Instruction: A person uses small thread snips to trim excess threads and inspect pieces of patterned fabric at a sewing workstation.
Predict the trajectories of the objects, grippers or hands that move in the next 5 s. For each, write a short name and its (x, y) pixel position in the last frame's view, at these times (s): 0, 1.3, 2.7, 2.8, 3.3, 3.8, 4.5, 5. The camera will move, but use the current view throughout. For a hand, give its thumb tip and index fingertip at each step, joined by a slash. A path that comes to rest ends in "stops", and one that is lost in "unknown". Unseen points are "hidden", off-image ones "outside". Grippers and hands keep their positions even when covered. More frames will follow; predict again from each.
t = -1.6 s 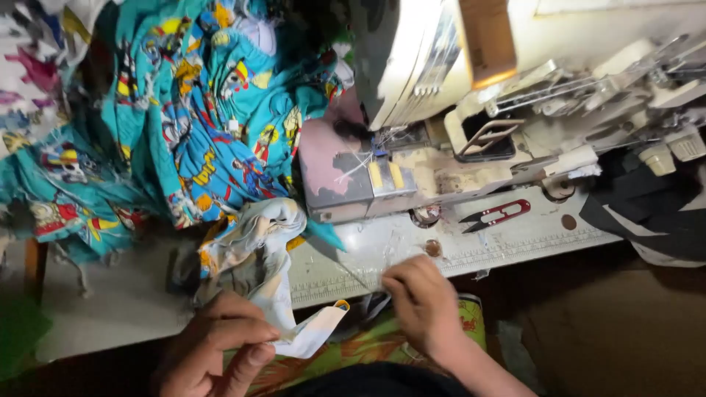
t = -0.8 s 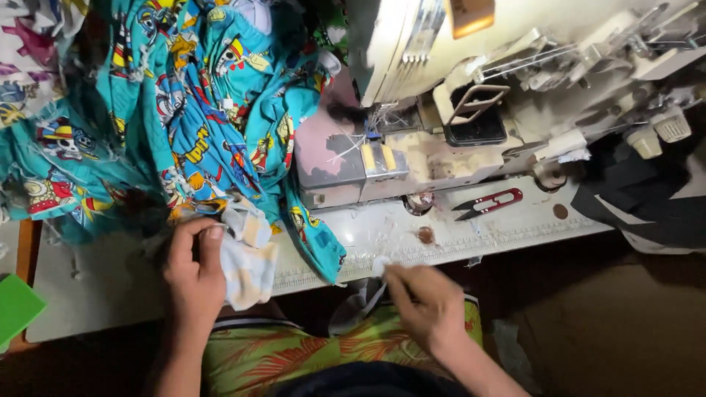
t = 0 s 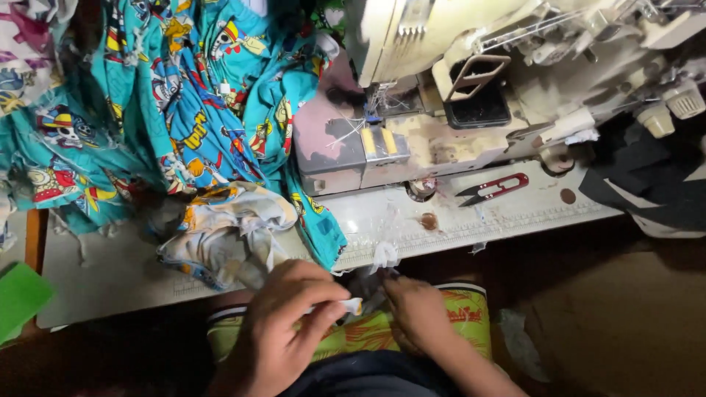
inside-out blue and orange printed garment: (232, 237) (263, 252) (264, 266) (265, 265) (264, 279) (297, 208) (337, 178) (337, 176)
left hand: (340, 303)/(345, 296) (312, 297)/(308, 287) (329, 340)/(298, 357) (311, 355)/(319, 324) (312, 352)/(317, 325) (304, 99)/(303, 105) (350, 112)/(344, 90) (351, 112)/(336, 105)
right hand: (386, 297)/(391, 293) (387, 295)/(376, 296) (363, 336)/(363, 309) (364, 331)/(363, 310) (361, 344)/(369, 317) (351, 189)/(350, 234) (386, 186)/(375, 217) (384, 178)/(387, 195)

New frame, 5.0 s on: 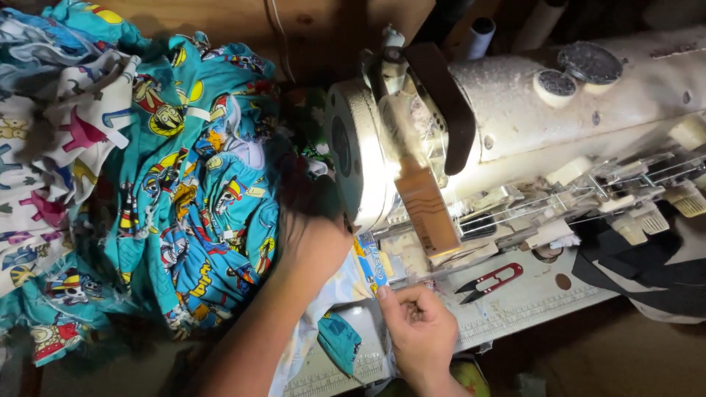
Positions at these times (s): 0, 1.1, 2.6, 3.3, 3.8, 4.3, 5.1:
inside-out blue and orange printed garment: (336, 289) (299, 293) (306, 349) (302, 313) (342, 310) (308, 355) (316, 331)
left hand: (345, 221)/(330, 211) (337, 225)/(339, 222) (361, 309)/(354, 299) (339, 254)/(319, 259) (363, 297)/(350, 308) (370, 280)/(344, 296) (357, 273)/(347, 285)
right hand: (383, 292)/(388, 308) (376, 288)/(372, 251) (372, 336)/(379, 346) (362, 306)/(366, 317) (371, 332)/(374, 333) (377, 306)/(381, 338) (371, 330)/(367, 320)

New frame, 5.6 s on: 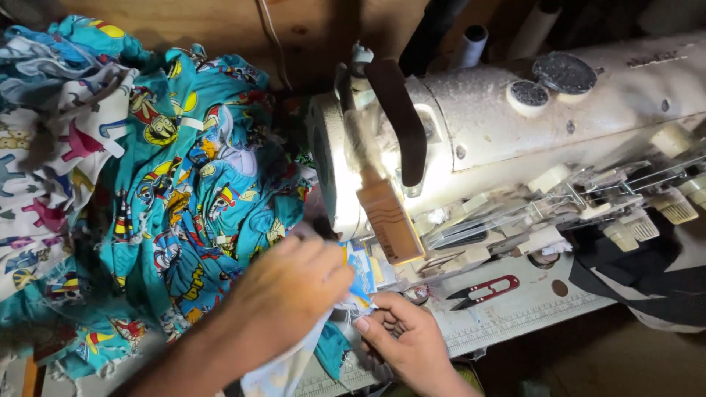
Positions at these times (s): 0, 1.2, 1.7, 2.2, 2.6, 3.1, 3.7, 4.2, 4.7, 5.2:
inside-out blue and orange printed garment: (304, 344) (306, 318) (308, 350) (311, 344) (285, 329) (294, 363) (300, 367) (319, 382) (337, 377) (343, 390)
red thread snips: (484, 291) (484, 291) (484, 291) (484, 291) (484, 291) (478, 293) (328, 272) (374, 279) (398, 321) (362, 333)
left hand: (349, 291)/(336, 292) (305, 244)/(315, 231) (340, 226)/(335, 251) (346, 224)/(334, 247) (330, 216)/(313, 214) (284, 297)/(268, 275) (288, 293)/(288, 306) (305, 339)/(297, 354) (332, 324)/(330, 330) (341, 346)/(339, 345)
right hand: (359, 325)/(360, 308) (505, 311)/(483, 315) unknown

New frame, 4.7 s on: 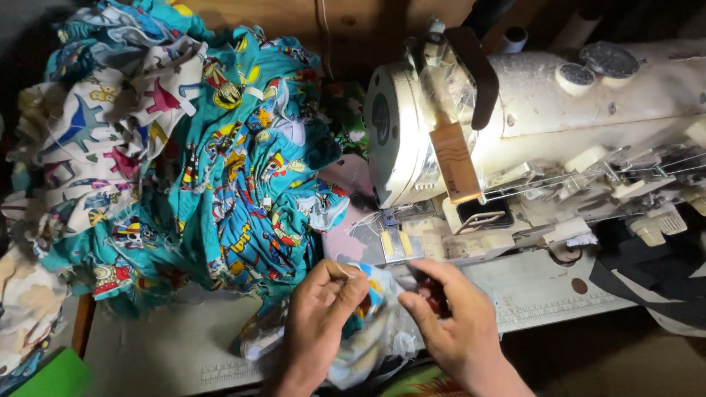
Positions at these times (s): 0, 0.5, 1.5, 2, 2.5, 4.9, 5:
inside-out blue and orange printed garment: (366, 331) (373, 341) (370, 346) (371, 345) hidden hidden hidden
red thread snips: (426, 287) (394, 290) (397, 298) (389, 294) (497, 311) (502, 282) (502, 282)
white dinosaur print garment: (105, 138) (105, 138) (105, 138) (105, 138) (105, 138) (6, 6) (56, 74)
left hand: (364, 282)/(362, 289) (373, 301)/(370, 303) (348, 280)/(356, 274) (342, 291)/(352, 286) unknown
right hand: (405, 300)/(411, 262) (391, 296)/(393, 276) (386, 305)/(403, 287) (390, 306)/(398, 290) (476, 310)/(497, 290) unknown

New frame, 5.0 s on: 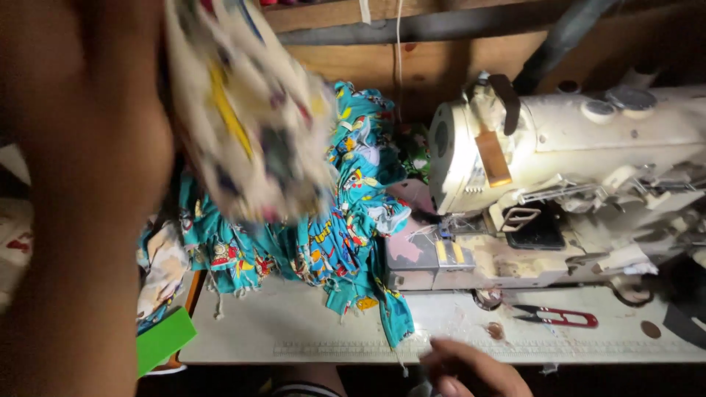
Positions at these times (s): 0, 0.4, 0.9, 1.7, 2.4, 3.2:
white dinosaur print garment: (252, 110) (397, 366) outside outside (412, 295) (407, 295)
left hand: (205, 155)/(208, 159) (340, 380)/(342, 393) (434, 378)/(424, 375) (364, 370)/(370, 374) (428, 219)/(420, 226) (433, 220)/(431, 192)
right hand: (435, 376)/(429, 333) (415, 373)/(403, 331) (452, 382)/(443, 376) outside (459, 320)/(447, 332) (456, 321)/(445, 328)

